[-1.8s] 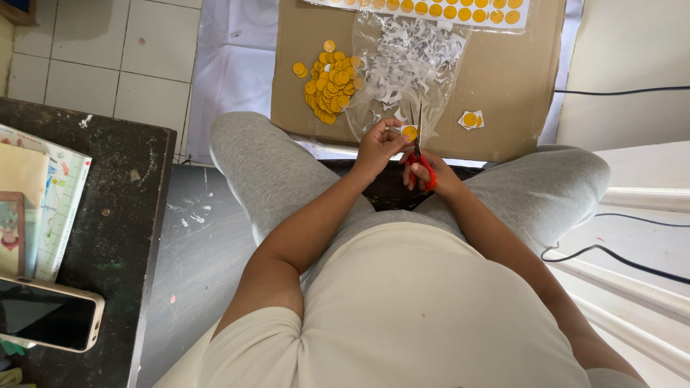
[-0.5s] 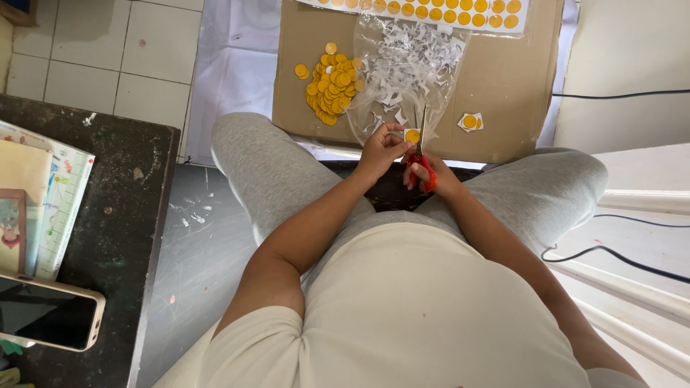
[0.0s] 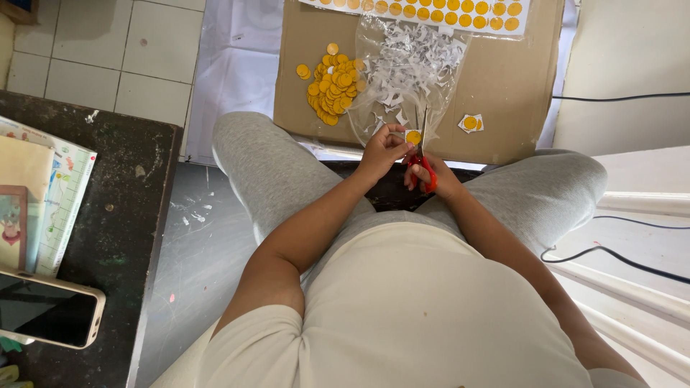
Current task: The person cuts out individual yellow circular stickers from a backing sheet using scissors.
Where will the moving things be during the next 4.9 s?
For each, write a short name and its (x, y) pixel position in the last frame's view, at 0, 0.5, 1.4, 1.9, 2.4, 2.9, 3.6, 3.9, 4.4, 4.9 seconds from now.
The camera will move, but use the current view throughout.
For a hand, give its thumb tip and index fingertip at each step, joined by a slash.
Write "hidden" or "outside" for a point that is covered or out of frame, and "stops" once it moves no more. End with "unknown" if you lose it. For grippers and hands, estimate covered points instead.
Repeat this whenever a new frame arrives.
left hand: (412, 145)/(404, 130) (412, 145)/(407, 129) (408, 140)/(408, 123) (406, 138)/(408, 120) (409, 141)/(409, 121) (408, 139)/(406, 122) stops

